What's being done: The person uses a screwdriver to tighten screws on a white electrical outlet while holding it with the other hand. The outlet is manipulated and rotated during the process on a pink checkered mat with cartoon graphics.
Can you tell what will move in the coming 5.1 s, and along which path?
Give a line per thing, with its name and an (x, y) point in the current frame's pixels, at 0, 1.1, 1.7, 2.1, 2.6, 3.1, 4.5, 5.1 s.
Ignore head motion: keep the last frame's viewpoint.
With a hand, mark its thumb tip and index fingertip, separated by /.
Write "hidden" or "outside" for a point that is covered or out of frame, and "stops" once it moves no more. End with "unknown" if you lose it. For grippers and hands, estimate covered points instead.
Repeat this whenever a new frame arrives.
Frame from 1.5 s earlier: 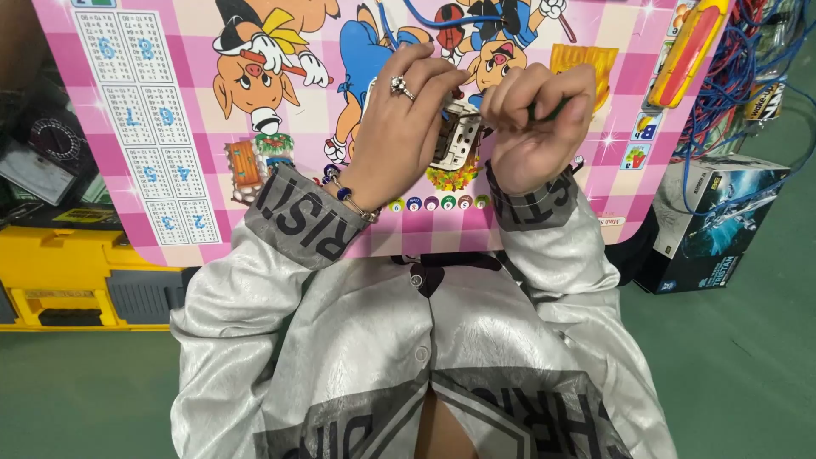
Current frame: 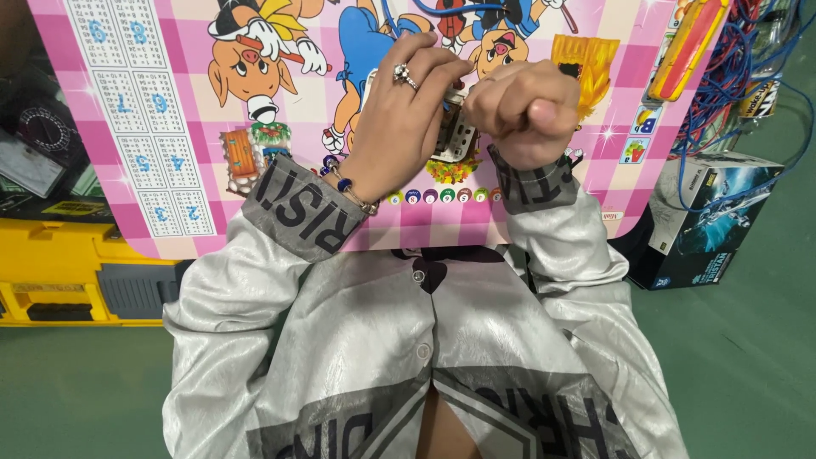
white electrical outlet with blue wire: (440, 121) (441, 123) (439, 123) (437, 123) (437, 130) (427, 108) (421, 122) (425, 114)
green-handled screwdriver: (505, 105) (502, 122) (493, 129) (557, 84) (552, 91) (559, 87) (508, 123) (499, 128)
left hand: (439, 88)/(463, 67) (432, 89)/(461, 65) (440, 83)/(460, 63) (438, 89)/(456, 67) (450, 97)/(466, 85) (452, 81)/(480, 75) (454, 82)/(493, 48) (458, 96)/(469, 96)
right hand: (529, 101)/(513, 126) (514, 141)/(491, 145) (492, 144)/(471, 132) (622, 57)/(611, 35) (617, 52)/(600, 41) (609, 41)/(600, 46) (524, 141)/(513, 133) (470, 143)/(484, 125)

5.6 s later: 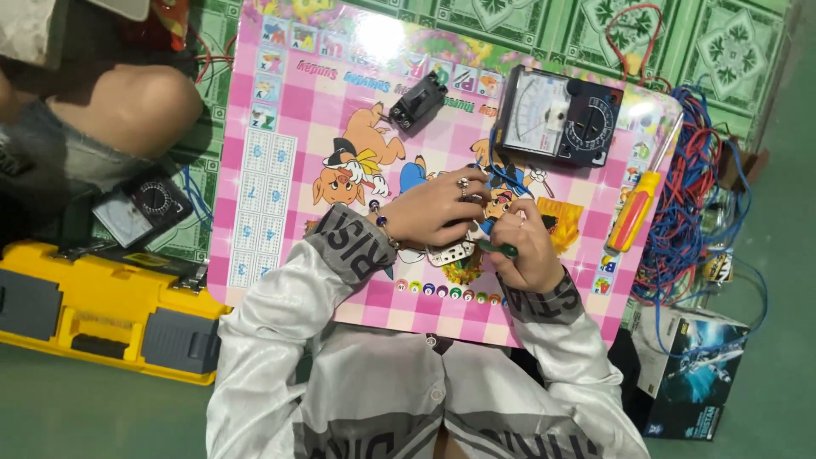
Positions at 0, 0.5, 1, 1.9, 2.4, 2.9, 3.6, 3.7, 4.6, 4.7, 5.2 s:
white electrical outlet with blue wire: (446, 232) (443, 228) (443, 223) (443, 213) (445, 209) stops
left hand: (474, 221)/(477, 221) (464, 206)/(475, 209) (464, 204)/(469, 206) (475, 247)/(483, 231) (486, 246)/(489, 240) (481, 243)/(484, 240) (482, 237)/(485, 233) (475, 235)/(468, 236) (482, 240)/(473, 240) (458, 233)/(476, 243) (479, 238)/(472, 246)
right hand: (491, 258)/(492, 243) (521, 245)/(519, 238) (513, 245)/(510, 237) (490, 258)/(489, 245) (485, 249)/(486, 239) (481, 239)/(487, 239) (445, 227)/(485, 232) (473, 205)/(479, 207) (467, 232)/(451, 241) (477, 223)/(462, 237) (496, 225)/(477, 213)

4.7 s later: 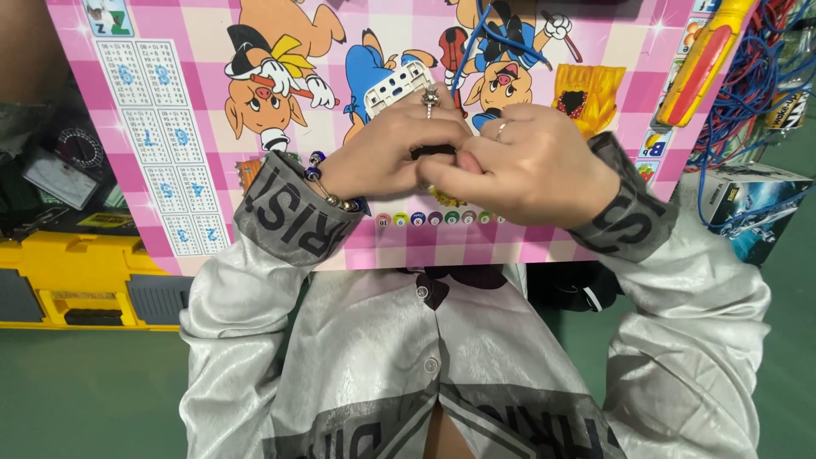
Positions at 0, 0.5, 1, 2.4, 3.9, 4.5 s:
left hand: (438, 150)/(464, 161) (466, 158)/(458, 168) (456, 144)/(473, 156) (466, 152)/(472, 152) (457, 146)/(474, 162) (473, 156)/(471, 164)
right hand: (456, 143)/(438, 166) (487, 138)/(457, 122) (472, 151)/(452, 164) (481, 143)/(470, 158) (493, 150)/(472, 168) (489, 175)/(467, 192)

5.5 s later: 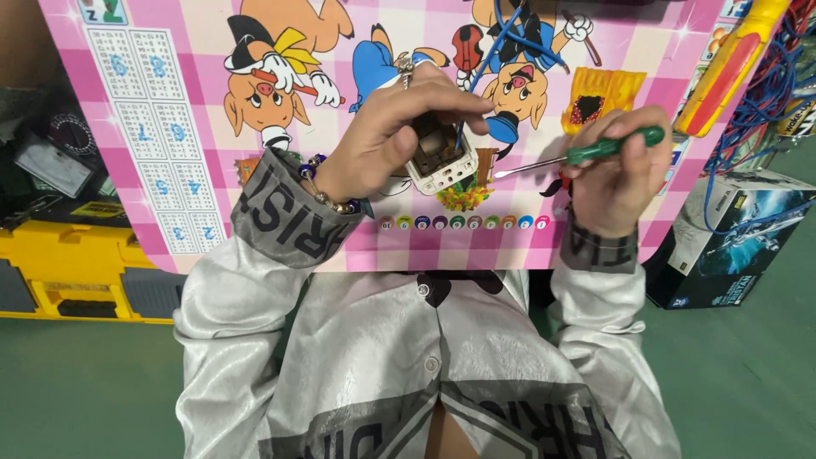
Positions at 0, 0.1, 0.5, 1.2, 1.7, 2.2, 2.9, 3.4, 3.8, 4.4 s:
white electrical outlet with blue wire: (431, 140) (430, 136) (426, 125) (424, 119) (432, 107) (431, 107) (455, 148) (461, 170) (422, 78) (403, 65)
green-handled screwdriver: (580, 156) (580, 160) (583, 163) (577, 145) (547, 161) (540, 166) (596, 156) (599, 155) (600, 154) (605, 145)
left hand: (410, 136)/(486, 109) (411, 139)/(483, 113) (450, 190)/(488, 136) (435, 209)/(475, 101) (435, 174)/(485, 99) (444, 185)/(483, 96) (469, 214)/(492, 156) (472, 218)/(493, 209) (470, 120)/(456, 113) (444, 131)/(384, 15)
right hand: (634, 139)/(614, 137) (632, 149)/(618, 142) (633, 154)/(627, 148) (619, 125)/(612, 125) (573, 161)/(570, 157) (563, 171)/(557, 167) (652, 145)/(641, 148) (650, 142)/(635, 145) (651, 141)/(636, 143) (646, 137)/(642, 139)

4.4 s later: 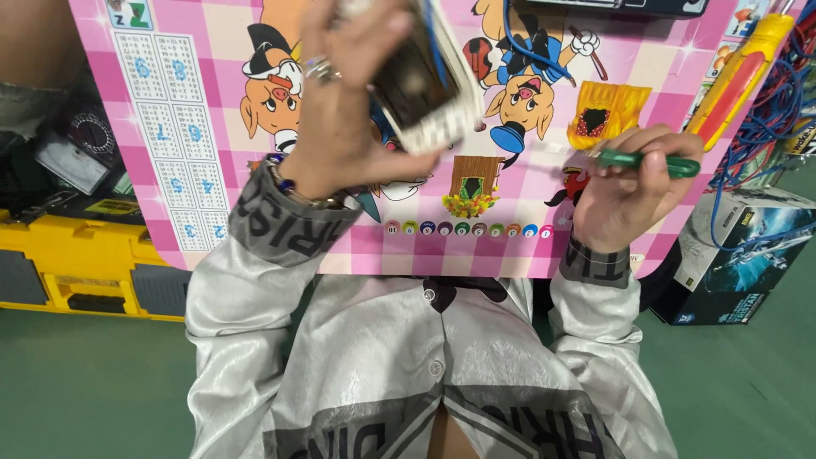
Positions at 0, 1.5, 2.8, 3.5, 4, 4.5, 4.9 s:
white electrical outlet with blue wire: (418, 74) (450, 106) (440, 96) (439, 97) (442, 99) stops
green-handled screwdriver: (612, 158) (521, 158) (528, 157) (518, 154) (509, 160) stops
left hand: (455, 138)/(402, 26) (463, 186)/(487, 83) (514, 131)/(556, 91) (504, 117)/(545, 85) (525, 114)/(525, 113) (495, 153)/(510, 135) (505, 154)/(509, 149)
right hand: (653, 151)/(649, 153) (505, 168)/(521, 163) (508, 150)/(532, 139) (505, 154)/(532, 139) (495, 180)/(517, 160) (494, 161)/(522, 153) (489, 166)/(520, 146)

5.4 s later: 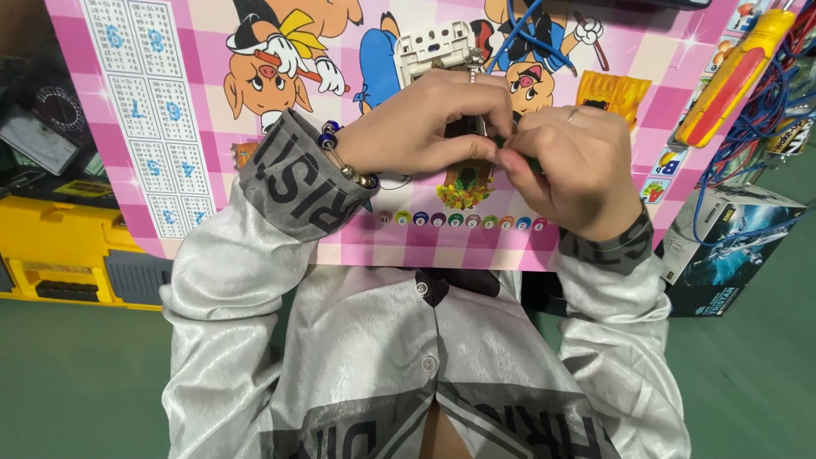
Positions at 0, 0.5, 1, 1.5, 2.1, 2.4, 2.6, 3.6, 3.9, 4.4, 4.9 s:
left hand: (509, 152)/(501, 141) (509, 153)/(500, 145) (484, 142)/(493, 148) (497, 149)/(501, 152) (504, 159)/(506, 148) (498, 159)/(501, 148) (501, 156)/(505, 145) (502, 152)/(498, 156) (500, 150)/(483, 142) (511, 153)/(515, 143) (509, 150)/(522, 134)
right hand: (504, 153)/(523, 146) (495, 163)/(513, 152) (502, 232)/(496, 226) (555, 169)/(495, 204) (495, 192)/(505, 162) (490, 166)/(503, 163) (485, 178)/(511, 158) (492, 163)/(516, 153) (508, 127)/(509, 114) (525, 121)/(514, 112) (539, 117)/(519, 101)

